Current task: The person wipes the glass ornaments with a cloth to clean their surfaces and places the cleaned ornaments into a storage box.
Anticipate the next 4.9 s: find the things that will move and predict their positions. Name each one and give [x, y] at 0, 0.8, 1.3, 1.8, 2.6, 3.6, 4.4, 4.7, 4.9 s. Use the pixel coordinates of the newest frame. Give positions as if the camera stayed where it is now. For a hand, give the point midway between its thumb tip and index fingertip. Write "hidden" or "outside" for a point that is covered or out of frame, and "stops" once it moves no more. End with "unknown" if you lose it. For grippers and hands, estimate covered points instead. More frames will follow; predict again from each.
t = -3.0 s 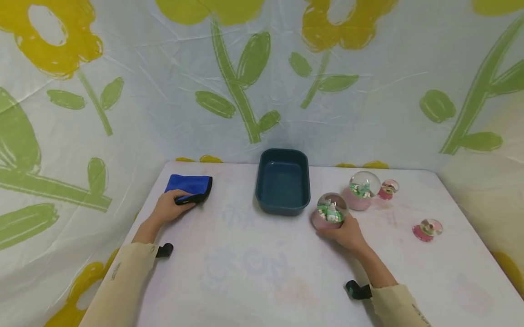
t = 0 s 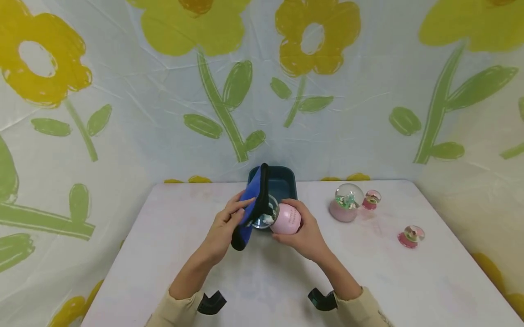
blue cloth with black trim: [251, 203] [242, 221] [242, 226] [237, 231] [241, 221] [240, 215] [238, 222] stops
large snow globe with pink base: [275, 215] [267, 223] [262, 225] [258, 231] [263, 225] [264, 223] [259, 220] [265, 220] [259, 222]
left hand: [258, 205] [261, 218] [257, 215] [255, 217] [261, 224] [259, 218] stops
right hand: [286, 219] [280, 225] [278, 228] [276, 243] [281, 227] [282, 225] [279, 227] [283, 217] [279, 228]

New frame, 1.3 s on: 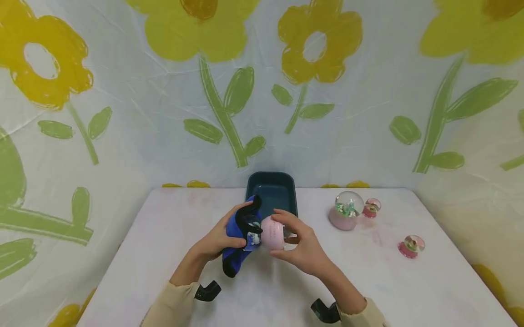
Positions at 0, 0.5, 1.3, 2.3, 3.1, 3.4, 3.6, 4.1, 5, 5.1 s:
blue cloth with black trim: [241, 233] [235, 237] [240, 228] [239, 221] [237, 229] [239, 226] [237, 228] [244, 232] [245, 226] [245, 226]
left hand: [257, 221] [254, 224] [260, 231] [259, 224] [256, 221] [258, 223] [258, 224] [264, 228] stops
right hand: [278, 235] [275, 251] [281, 234] [282, 232] [279, 234] [282, 224] [279, 235] [284, 233] [278, 243] [279, 242]

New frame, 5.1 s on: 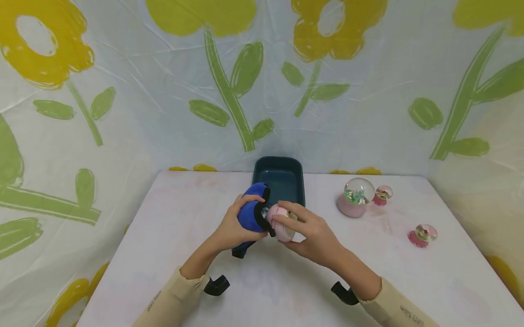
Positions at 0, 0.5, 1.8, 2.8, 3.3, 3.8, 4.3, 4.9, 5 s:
blue cloth with black trim: [252, 213] [248, 211] [248, 218] [248, 213] [243, 222] [243, 219] [246, 214] stops
left hand: [274, 218] [269, 206] [273, 217] [270, 214] [265, 220] [263, 217] [268, 208] stops
right hand: [287, 231] [293, 216] [296, 220] [296, 220] [284, 245] [293, 224] [283, 235] [296, 216] [295, 217]

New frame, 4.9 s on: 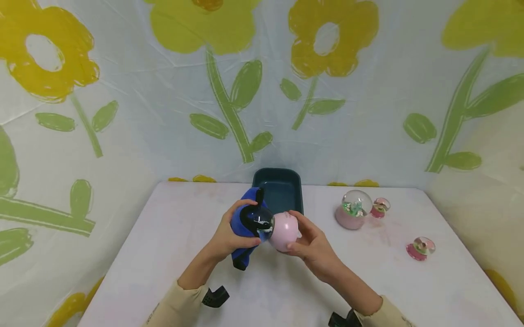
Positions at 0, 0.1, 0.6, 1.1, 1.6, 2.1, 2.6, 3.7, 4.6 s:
blue cloth with black trim: [246, 223] [246, 225] [250, 239] [256, 229] [251, 229] [248, 236] [259, 233] [253, 227] [251, 237]
large snow globe with pink base: [273, 227] [273, 228] [273, 236] [280, 237] [272, 237] [270, 230] [280, 238] [272, 231] [271, 230]
left hand: [267, 220] [267, 221] [270, 226] [277, 238] [273, 235] [263, 220] [276, 243] [272, 234] [268, 221]
right hand: [294, 228] [294, 228] [291, 251] [299, 233] [288, 248] [288, 242] [300, 229] [292, 231] [288, 245]

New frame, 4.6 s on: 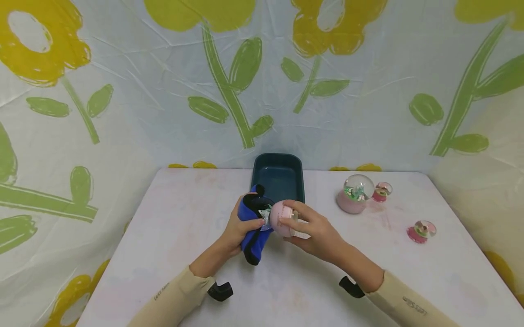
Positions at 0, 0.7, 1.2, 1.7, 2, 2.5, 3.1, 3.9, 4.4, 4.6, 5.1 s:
large snow globe with pink base: [273, 216] [275, 218] [279, 220] [280, 226] [285, 237] [284, 239] [286, 220] [287, 230] [285, 235] [284, 231] [279, 233]
left hand: [269, 207] [268, 213] [265, 209] [270, 212] [276, 218] [272, 215] [272, 212] [283, 223] [279, 229] [278, 228] [272, 227]
right hand: [291, 231] [288, 222] [288, 223] [290, 228] [291, 236] [291, 234] [299, 218] [295, 234] [291, 237] [290, 235] [284, 239]

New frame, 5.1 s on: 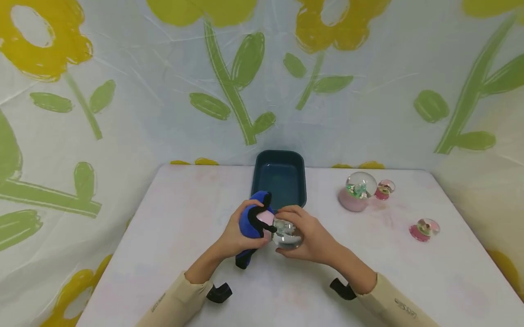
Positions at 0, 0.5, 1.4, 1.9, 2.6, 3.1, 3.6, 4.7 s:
left hand: [274, 224] [274, 220] [278, 214] [284, 220] [279, 221] [281, 223] [276, 223] [278, 232]
right hand: [285, 235] [288, 222] [293, 230] [293, 232] [287, 237] [292, 228] [287, 226] [288, 220]

